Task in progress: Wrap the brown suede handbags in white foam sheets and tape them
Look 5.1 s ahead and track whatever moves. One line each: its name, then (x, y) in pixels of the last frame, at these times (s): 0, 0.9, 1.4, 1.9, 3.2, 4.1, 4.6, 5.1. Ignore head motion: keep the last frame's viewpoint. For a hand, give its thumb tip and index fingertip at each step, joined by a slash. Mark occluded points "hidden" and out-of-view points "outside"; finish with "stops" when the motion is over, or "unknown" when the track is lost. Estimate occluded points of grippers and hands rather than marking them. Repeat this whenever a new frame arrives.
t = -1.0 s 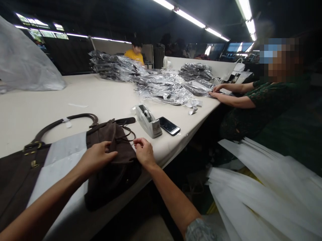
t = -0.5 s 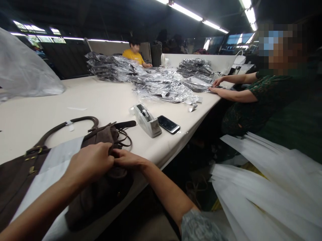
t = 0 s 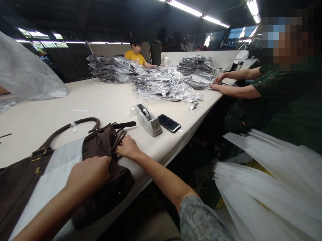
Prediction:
brown suede handbag with white foam band: (55, 182) (53, 180) (46, 187) (38, 194) (49, 195) (58, 184) (61, 197) (63, 201)
left hand: (100, 168)/(108, 163) (87, 171)/(98, 157) (89, 167)/(97, 154) (64, 165)/(74, 155) (81, 164)/(86, 152) (117, 163)/(122, 147) (134, 156)/(138, 151) (141, 164)/(143, 158)
right hand: (118, 147)/(115, 145) (112, 139)/(113, 141) unknown

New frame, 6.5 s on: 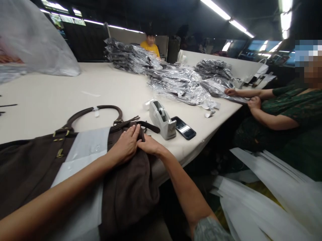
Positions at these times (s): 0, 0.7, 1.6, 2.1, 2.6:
brown suede handbag with white foam band: (80, 181) (86, 188) (39, 217) (52, 208) (45, 209)
left hand: (139, 139)/(139, 126) outside outside outside outside

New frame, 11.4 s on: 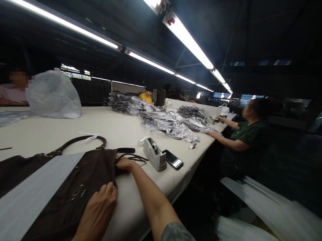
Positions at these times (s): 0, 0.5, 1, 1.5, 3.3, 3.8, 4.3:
brown suede handbag with white foam band: (43, 191) (35, 197) (1, 215) outside (18, 204) (63, 156) (73, 141)
left hand: (108, 196)/(113, 197) (101, 207)/(109, 192) (91, 227)/(110, 202) (75, 230)/(93, 218) unknown
right hand: (115, 163)/(111, 164) (105, 174)/(107, 179) (106, 179)/(115, 164) (75, 198)/(95, 179) (89, 207)/(88, 185) (111, 154)/(108, 148) (112, 141)/(111, 135)

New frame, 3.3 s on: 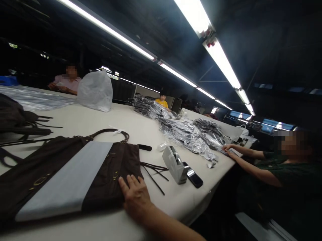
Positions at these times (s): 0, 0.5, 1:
brown suede handbag with white foam band: (73, 177) (101, 144) (107, 132)
right hand: (118, 200)/(120, 178) (136, 152)/(134, 146) (136, 140)/(136, 133)

